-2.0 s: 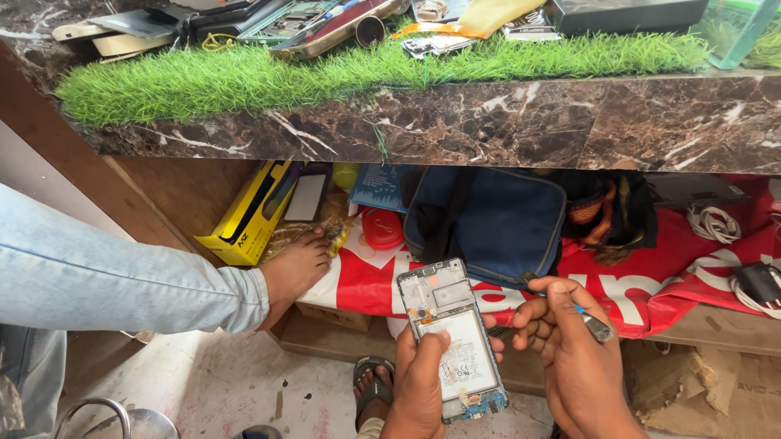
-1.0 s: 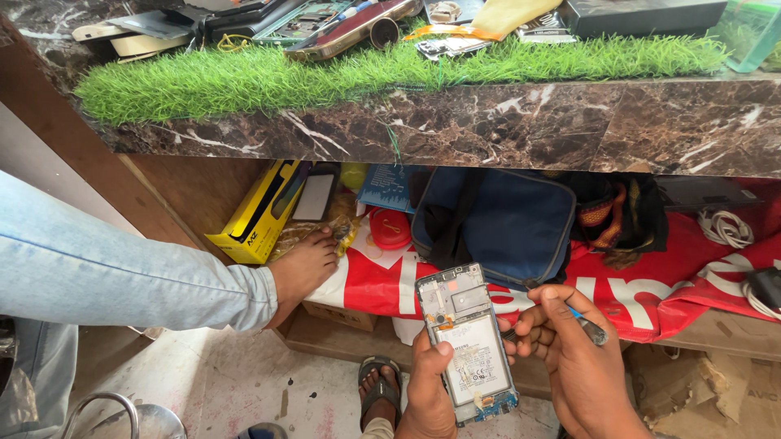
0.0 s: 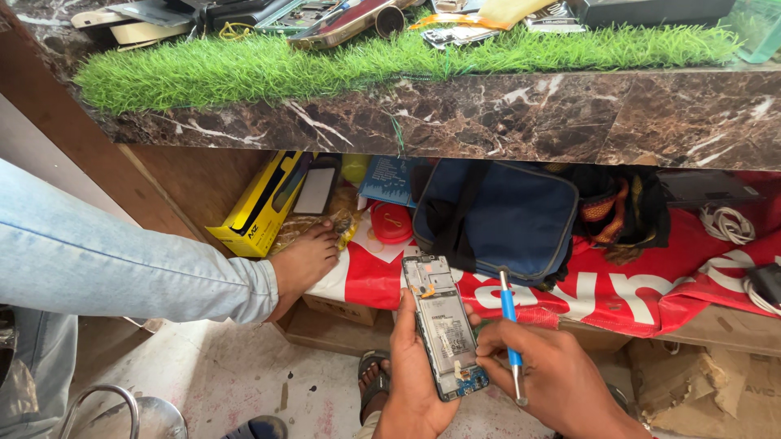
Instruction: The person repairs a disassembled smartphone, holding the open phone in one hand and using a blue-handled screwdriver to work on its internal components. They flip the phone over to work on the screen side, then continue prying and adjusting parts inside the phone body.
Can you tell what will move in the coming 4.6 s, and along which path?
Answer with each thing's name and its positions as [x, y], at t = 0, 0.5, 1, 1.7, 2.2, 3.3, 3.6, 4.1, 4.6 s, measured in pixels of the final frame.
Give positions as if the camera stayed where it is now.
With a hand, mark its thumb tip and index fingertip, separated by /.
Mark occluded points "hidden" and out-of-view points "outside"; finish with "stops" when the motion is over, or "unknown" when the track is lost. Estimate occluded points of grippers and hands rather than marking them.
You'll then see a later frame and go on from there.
disassembled smartphone: [444, 327] [448, 331] [452, 338] [449, 336] [443, 324] [446, 311] [451, 323] [443, 339] [444, 338]
blue-handled metal pry tool: [511, 335] [502, 344] [491, 341] [498, 338] [542, 307] [546, 356] [545, 343] [513, 345] [518, 336]
left hand: [401, 294]/[448, 291] [407, 294]/[458, 303] [417, 299]/[467, 315] [417, 300]/[471, 324] [399, 291]/[452, 286] [395, 286]/[456, 265] [396, 301]/[453, 279] [401, 310]/[461, 309] [404, 312]/[458, 303]
right hand: [480, 366]/[486, 344] [483, 378]/[489, 360] [481, 380]/[480, 353] [484, 378]/[489, 350] [498, 330]/[509, 320] [486, 372]/[504, 351] [485, 361]/[505, 337] [455, 386]/[473, 328] [452, 390]/[487, 318]

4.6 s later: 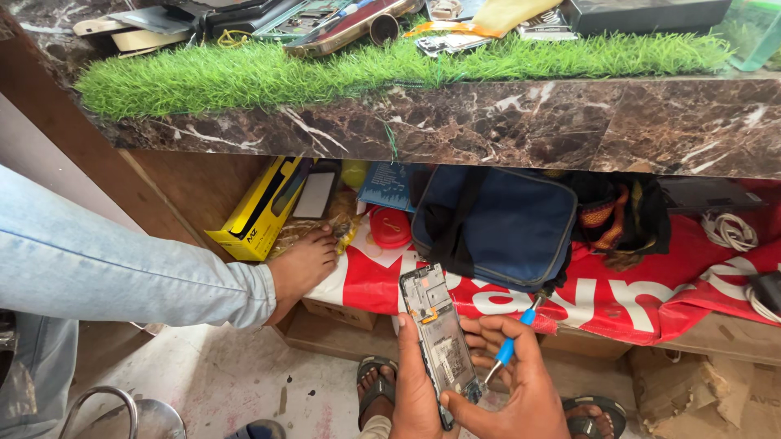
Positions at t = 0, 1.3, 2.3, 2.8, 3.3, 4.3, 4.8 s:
disassembled smartphone: [439, 343] [467, 354] [447, 351] [450, 359] [438, 355] [413, 356] [412, 354]
blue-handled metal pry tool: [512, 340] [581, 353] [515, 384] [529, 372] [504, 390] [496, 401] [506, 387]
left hand: [399, 317]/[453, 307] [414, 319]/[483, 314] [409, 317]/[460, 322] [410, 322]/[463, 330] [400, 317]/[448, 325] [380, 313]/[412, 329] [394, 317]/[387, 324]
right hand: [447, 395]/[483, 322] [616, 374]/[557, 313] [494, 379]/[489, 366] [506, 368]/[500, 355] [482, 389]/[476, 374] [474, 404]/[470, 386] [479, 388]/[479, 375]

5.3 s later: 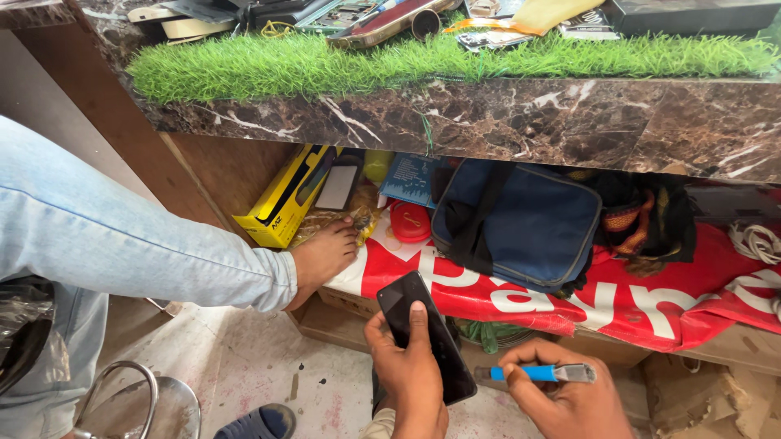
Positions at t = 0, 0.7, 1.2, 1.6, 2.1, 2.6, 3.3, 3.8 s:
disassembled smartphone: [428, 338] [453, 337] [473, 340] [499, 331] [527, 368] [523, 367] [474, 342] [452, 333]
blue-handled metal pry tool: [531, 373] [542, 357] [567, 340] [621, 324] [601, 330] [596, 330] [585, 321] [535, 366]
left hand: [414, 307]/[397, 309] [450, 314]/[418, 300] [482, 324]/[443, 293] [504, 335]/[474, 298] [499, 327]/[502, 318] [487, 315]/[560, 347] [431, 309]/[488, 322] [412, 306]/[465, 321]
right hand: [504, 373]/[506, 367] [519, 350]/[518, 348] [550, 332]/[542, 326] [595, 314]/[590, 280] [562, 335]/[569, 306] [567, 333]/[563, 306] [608, 300]/[556, 307] [533, 352]/[526, 364]

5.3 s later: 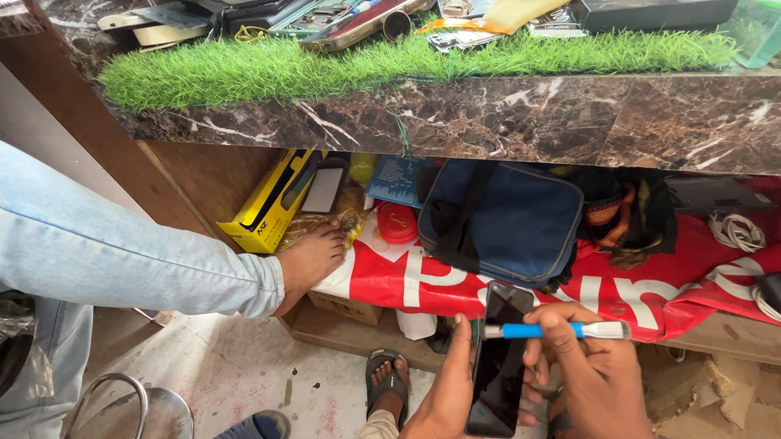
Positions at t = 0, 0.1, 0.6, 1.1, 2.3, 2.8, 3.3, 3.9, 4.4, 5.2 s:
disassembled smartphone: [499, 360] [505, 364] [508, 367] [504, 364] [498, 355] [490, 353] [489, 351] [484, 350] [484, 350] [478, 345]
blue-handled metal pry tool: [549, 330] [560, 323] [604, 320] [572, 313] [609, 308] [581, 302] [583, 306] [558, 324] [552, 325] [520, 356]
left hand: [458, 314]/[526, 356] [461, 317]/[530, 350] [469, 320]/[540, 352] [467, 321]/[533, 347] [455, 317]/[523, 344] [447, 317]/[515, 333] [446, 315]/[513, 330] [439, 313]/[510, 331] [440, 312]/[516, 331] [436, 305]/[499, 333]
right hand: [551, 319]/[530, 326] [564, 311]/[540, 317] [614, 300]/[579, 306] [569, 317]/[554, 301] [615, 297]/[593, 297] [580, 310]/[565, 300] [579, 313]/[565, 297] [561, 315]/[545, 311] [552, 325]/[537, 322] [513, 349]/[510, 343]

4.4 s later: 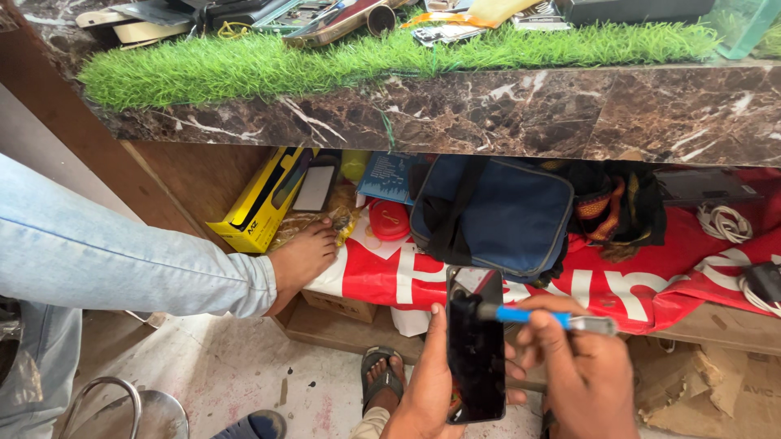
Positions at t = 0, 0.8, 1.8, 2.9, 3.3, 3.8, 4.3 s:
disassembled smartphone: [475, 344] [468, 339] [469, 340] [458, 335] [447, 332] stops
blue-handled metal pry tool: [541, 318] [510, 349] [539, 313] [518, 348] [540, 342] [528, 342] [527, 342]
left hand: [431, 308]/[506, 325] [427, 300]/[489, 327] [423, 310]/[486, 322] [414, 303]/[472, 317] [403, 301]/[463, 306] stops
right hand: [540, 318]/[526, 316] [503, 342]/[500, 337] [539, 321]/[524, 312] [522, 340]/[512, 340] [540, 328]/[530, 335] [521, 330]/[520, 337] [520, 328]/[520, 337]

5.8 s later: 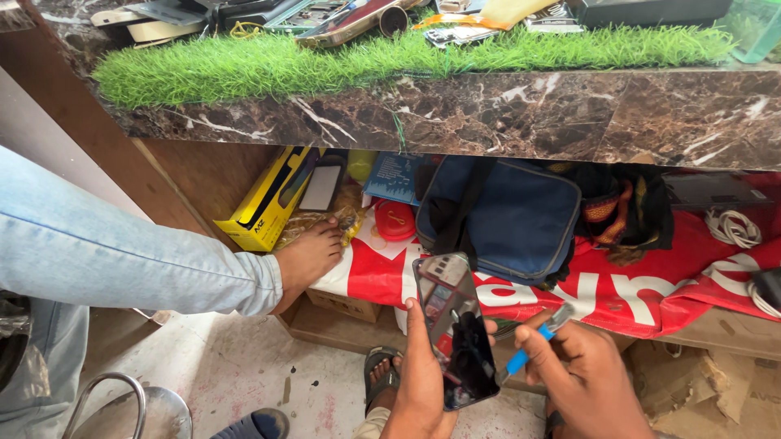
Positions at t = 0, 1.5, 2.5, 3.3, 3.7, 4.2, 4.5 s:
disassembled smartphone: [455, 330] [460, 331] [447, 326] [442, 325] [449, 328] [466, 337] [471, 341]
blue-handled metal pry tool: [531, 346] [530, 344] [539, 338] [534, 333] [531, 345] [535, 346] [542, 323]
left hand: [409, 302]/[473, 306] [414, 305]/[479, 313] [402, 304]/[467, 311] [395, 304]/[459, 305] [401, 305]/[467, 309] [424, 308]/[484, 322] [431, 304]/[494, 330]
right hand: [523, 332]/[524, 342] [518, 328]/[530, 350] [524, 325]/[538, 349] [521, 326]/[526, 331] [518, 328]/[520, 334] [523, 329]/[531, 339] [528, 324]/[527, 325]

